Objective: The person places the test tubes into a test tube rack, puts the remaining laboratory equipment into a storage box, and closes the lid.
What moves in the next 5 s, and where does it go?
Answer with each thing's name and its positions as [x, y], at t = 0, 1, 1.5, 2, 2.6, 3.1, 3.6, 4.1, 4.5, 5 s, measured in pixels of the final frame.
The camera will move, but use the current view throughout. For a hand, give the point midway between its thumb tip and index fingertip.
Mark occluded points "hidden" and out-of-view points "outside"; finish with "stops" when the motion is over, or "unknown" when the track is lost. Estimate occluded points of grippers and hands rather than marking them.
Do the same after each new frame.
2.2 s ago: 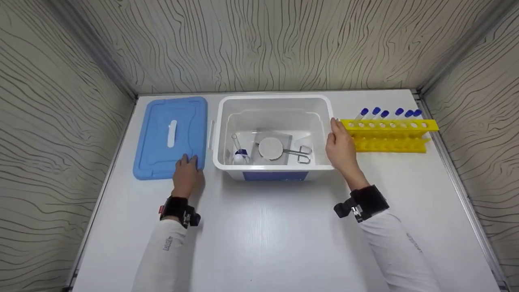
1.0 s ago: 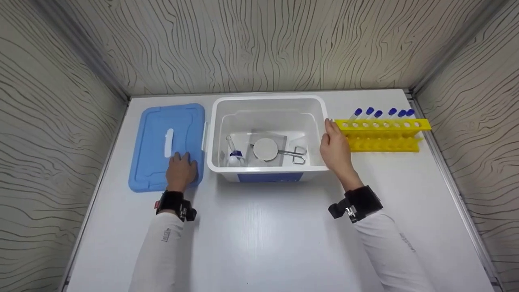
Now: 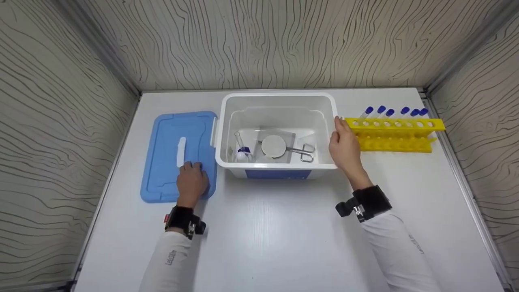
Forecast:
blue box lid with white handle: [180, 155] [180, 161] [180, 161] [181, 162] [180, 165] [171, 164] [161, 152] [161, 134] [172, 122] [193, 115]
left hand: [208, 175] [192, 168] [189, 166] [187, 167] [189, 172] [180, 171] [170, 156] [167, 137] [176, 125] [195, 121]

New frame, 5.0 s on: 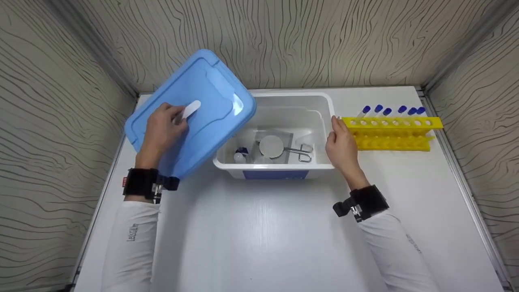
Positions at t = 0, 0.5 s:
blue box lid with white handle: [190, 116] [208, 118]
left hand: [191, 122] [210, 123]

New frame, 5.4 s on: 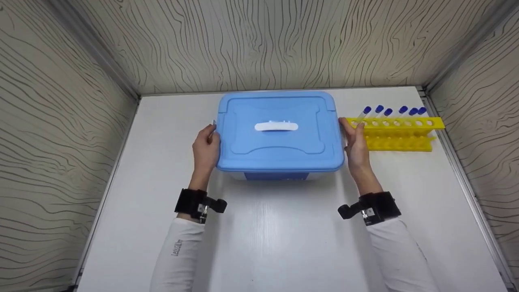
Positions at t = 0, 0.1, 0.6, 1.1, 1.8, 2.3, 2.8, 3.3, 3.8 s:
right hand: [356, 127] [360, 127] [364, 135] [359, 140] [362, 138] [369, 134] [355, 132] [342, 138] [341, 138]

